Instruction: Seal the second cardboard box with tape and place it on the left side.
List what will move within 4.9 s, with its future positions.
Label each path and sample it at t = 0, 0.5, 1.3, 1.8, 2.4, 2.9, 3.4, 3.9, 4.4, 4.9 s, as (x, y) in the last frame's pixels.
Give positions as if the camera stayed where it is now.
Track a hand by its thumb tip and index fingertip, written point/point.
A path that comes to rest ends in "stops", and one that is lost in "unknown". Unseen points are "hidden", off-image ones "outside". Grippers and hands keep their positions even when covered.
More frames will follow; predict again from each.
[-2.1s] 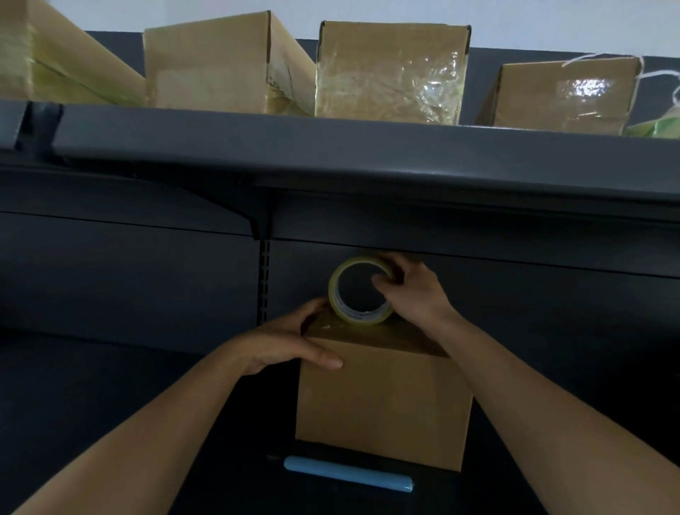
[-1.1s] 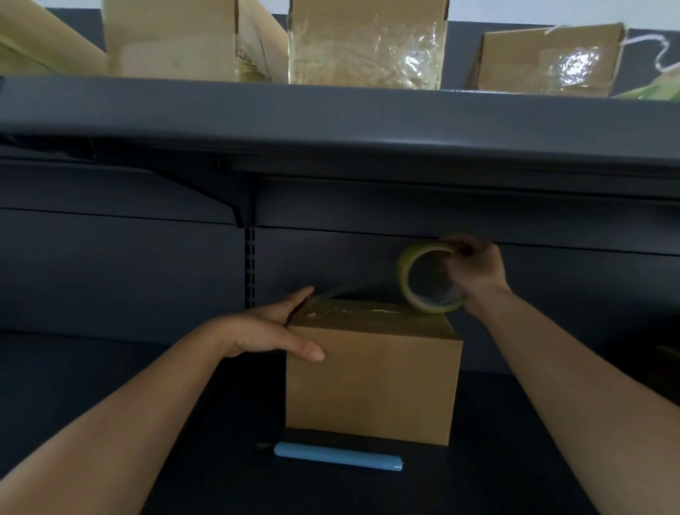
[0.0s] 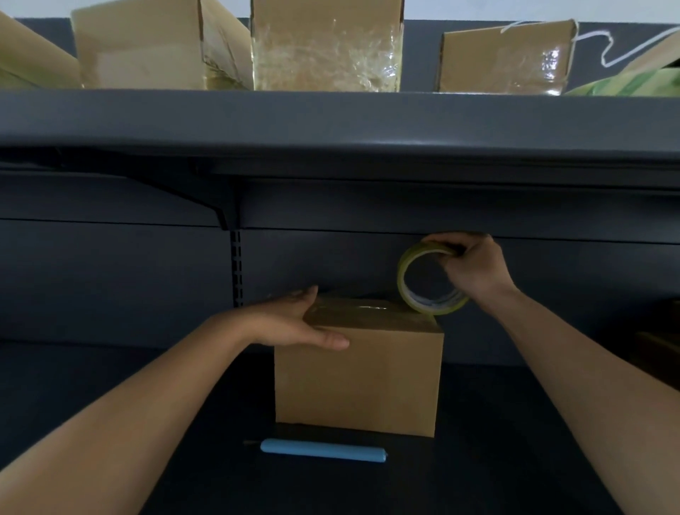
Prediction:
brown cardboard box: (359, 367) (359, 368) (359, 367) (359, 367) (360, 368) (360, 368) (360, 367) (363, 370) (365, 370) (371, 350)
yellowish packing tape roll: (432, 278) (460, 292) (476, 333) (480, 333) (486, 319) (481, 340) (474, 348) (472, 350) (466, 349) (462, 296)
left hand: (349, 342)/(319, 285) (350, 342)/(321, 288) (349, 343)/(324, 291) (355, 346)/(324, 293) (354, 349)/(325, 294) (354, 347)/(334, 295) (361, 348)/(352, 298) (431, 355)/(418, 298) (448, 369)/(427, 293) (436, 327)/(422, 250)
right hand: (437, 251)/(422, 235) (464, 267)/(437, 256) (469, 307)/(447, 301) (466, 306)/(446, 302) (469, 297)/(454, 291) (466, 314)/(448, 308) (466, 321)/(444, 314) (468, 322)/(442, 313) (459, 325)/(452, 295) (463, 295)/(470, 282)

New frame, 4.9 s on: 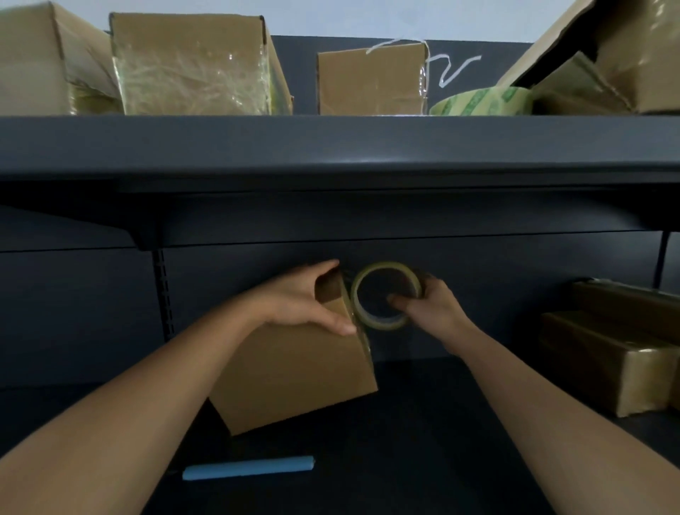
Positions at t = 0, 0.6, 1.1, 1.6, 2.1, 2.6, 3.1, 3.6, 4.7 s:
brown cardboard box: (295, 359) (298, 337) (282, 339) (264, 348) (256, 356) (255, 361) (253, 362) (259, 365) (230, 354)
yellowish packing tape roll: (387, 296) (349, 229) (377, 243) (368, 255) (377, 270) (371, 295) (362, 315) (361, 317) (263, 254)
left hand: (354, 330)/(344, 256) (329, 290)/(293, 218) (286, 293)/(275, 220) (244, 301)/(246, 231) (229, 306)/(237, 248) (224, 308)/(236, 255) (219, 304)/(251, 268) (336, 309)/(333, 265) (214, 267)/(216, 289)
right hand: (387, 296)/(394, 282) (357, 231)/(352, 225) (382, 222)/(381, 209) (368, 230)/(350, 211) (364, 242)/(337, 237) (362, 268)/(337, 264) (349, 290)/(333, 282) (353, 288)/(333, 281) (263, 262)/(279, 248)

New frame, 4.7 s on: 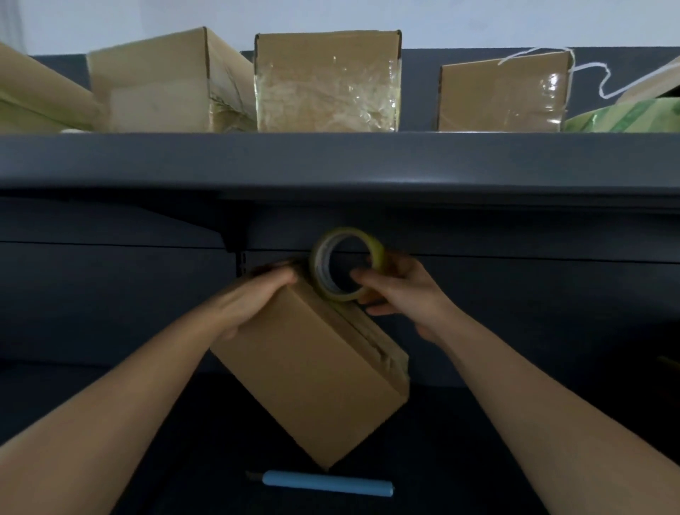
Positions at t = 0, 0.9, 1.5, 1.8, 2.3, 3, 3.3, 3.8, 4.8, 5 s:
brown cardboard box: (312, 363) (300, 401) (302, 400) (302, 399) (302, 400) (310, 401) (315, 392) (303, 401) (296, 414) (294, 417)
yellowish packing tape roll: (347, 264) (297, 297) (426, 328) (434, 348) (434, 368) (430, 375) (408, 379) (398, 391) (372, 481) (362, 490)
left hand: (301, 274)/(302, 296) (248, 364)/(260, 304) (247, 363)/(268, 305) (247, 365)/(270, 306) (253, 365)/(274, 312) (417, 385)/(387, 326) (368, 371)/(379, 321) (338, 378)/(367, 331) (299, 393)/(346, 353) (351, 367)/(353, 349)
right hand: (349, 273)/(361, 260) (306, 290)/(303, 260) (421, 301)/(396, 291) (424, 321)/(398, 312) (426, 341)/(400, 337) (424, 343)/(392, 336) (405, 354)/(381, 328) (401, 368)/(380, 342) (319, 449)/(330, 394) (308, 458)/(328, 391)

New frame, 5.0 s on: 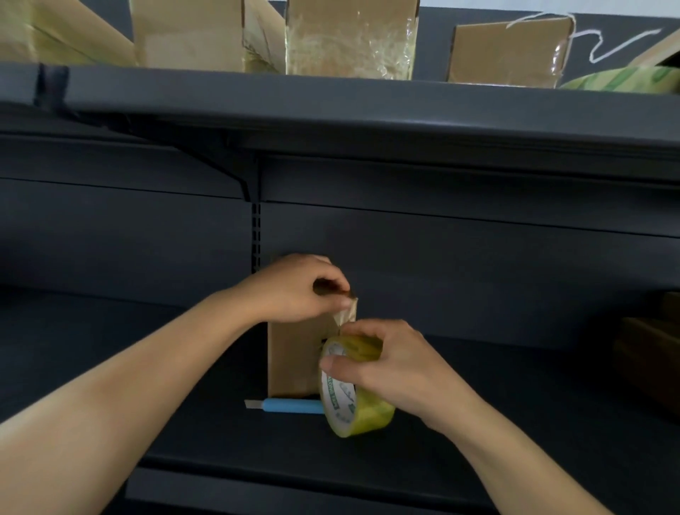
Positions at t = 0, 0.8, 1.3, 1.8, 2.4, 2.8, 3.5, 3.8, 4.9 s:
brown cardboard box: (304, 334) (303, 337) (303, 341) (294, 317) stops
yellowish packing tape roll: (357, 387) (353, 381) (344, 381) stops
blue utility knife: (295, 406) (295, 406) (295, 406) (295, 406) (305, 404) (453, 350) (394, 320) (370, 327) (353, 302)
left hand: (353, 299)/(356, 287) (354, 318)/(359, 291) (323, 320)/(351, 289) (322, 344)/(326, 340) (324, 343)/(330, 334) (322, 348)/(329, 323) (321, 345)/(332, 331) stops
right hand: (316, 357)/(333, 316) (336, 360)/(357, 325) (325, 353)/(348, 318) (370, 313)/(352, 333) (362, 403)/(360, 396) (445, 363)/(469, 366) (404, 322)/(394, 316) (378, 322)/(367, 313) (332, 318)/(354, 322)

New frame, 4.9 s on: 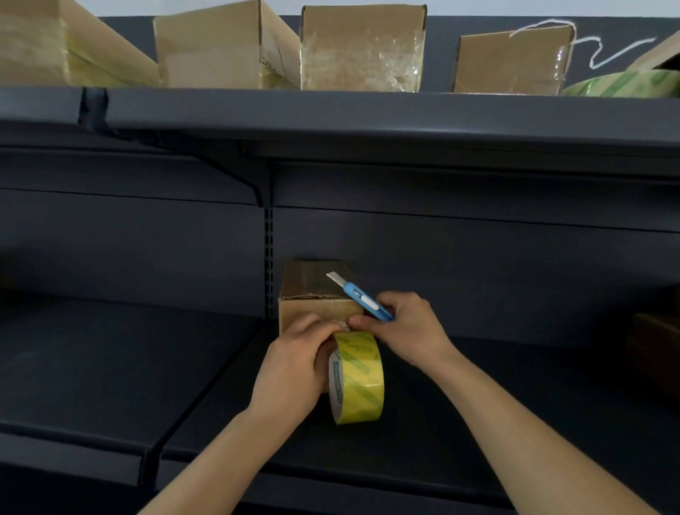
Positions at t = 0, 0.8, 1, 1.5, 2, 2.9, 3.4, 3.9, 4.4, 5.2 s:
brown cardboard box: (318, 307) (318, 307) (318, 307) (318, 307) (318, 307) (318, 307) (276, 320) (269, 320) (255, 325) (223, 338)
yellowish packing tape roll: (356, 378) (355, 390) (353, 392) (351, 394) (373, 398) (343, 419) stops
blue utility knife: (367, 302) (372, 315) (369, 315) (365, 315) (389, 347) (463, 419) stops
left hand: (335, 343)/(349, 326) (336, 354)/(351, 331) (326, 354)/(352, 338) (338, 333)/(340, 346) (338, 356)/(339, 367) (254, 309)/(262, 314) (274, 312)/(288, 276) (281, 304)/(290, 277) (270, 317)/(255, 302) (189, 288)/(171, 279)
right hand: (346, 317)/(366, 321) (348, 336)/(353, 341) (345, 338)/(349, 341) (341, 334)/(344, 337) (388, 340)/(395, 365) (381, 342)/(381, 336) (344, 279)/(346, 301) (340, 272)/(351, 289) (314, 278)/(335, 290) (303, 287)/(331, 294)

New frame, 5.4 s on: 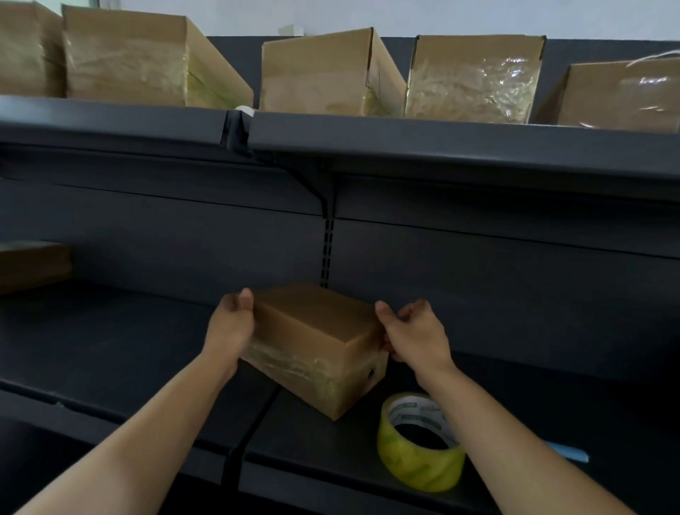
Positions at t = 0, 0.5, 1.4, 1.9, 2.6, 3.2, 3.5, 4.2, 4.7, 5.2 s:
brown cardboard box: (316, 348) (329, 353) (325, 341) (250, 345) outside outside outside outside outside outside
left hand: (243, 287)/(243, 292) (274, 309)/(254, 287) (283, 287)/(281, 291) (202, 280)/(212, 282) outside outside outside outside outside outside
right hand: (376, 297)/(394, 315) (357, 323)/(396, 299) (367, 286)/(367, 294) (299, 280)/(311, 269) (112, 257)/(149, 246) outside/(45, 239) outside/(41, 237) outside/(51, 243) outside/(55, 251) outside/(57, 248)

